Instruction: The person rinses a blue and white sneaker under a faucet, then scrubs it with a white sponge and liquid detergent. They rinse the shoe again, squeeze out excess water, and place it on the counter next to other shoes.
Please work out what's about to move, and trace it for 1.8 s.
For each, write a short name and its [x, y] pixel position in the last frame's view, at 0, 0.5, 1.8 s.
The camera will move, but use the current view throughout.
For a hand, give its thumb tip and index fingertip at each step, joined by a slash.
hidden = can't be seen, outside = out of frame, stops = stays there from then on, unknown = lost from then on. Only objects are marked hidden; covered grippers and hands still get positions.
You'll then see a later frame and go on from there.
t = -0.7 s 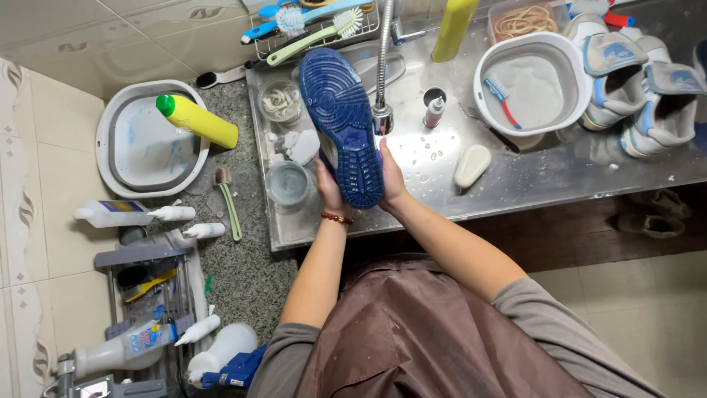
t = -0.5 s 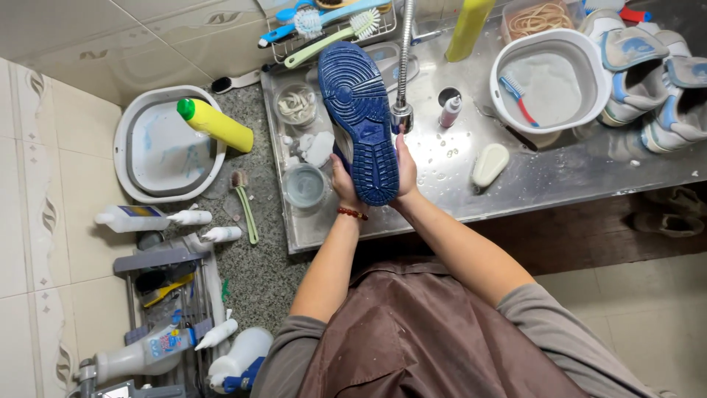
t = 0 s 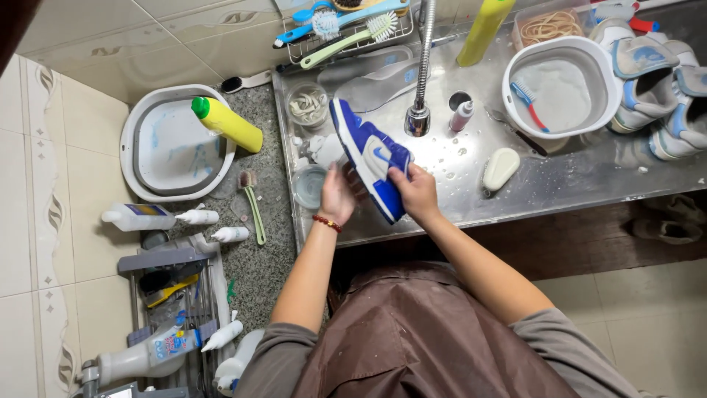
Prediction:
blue and white sneaker: [371, 158] [371, 178] [375, 186]
left hand: [344, 164]/[364, 165] [354, 175]/[371, 177] [337, 171]/[362, 165]
right hand: [396, 166]/[392, 171] [397, 186]/[382, 161] [450, 125]/[461, 116]

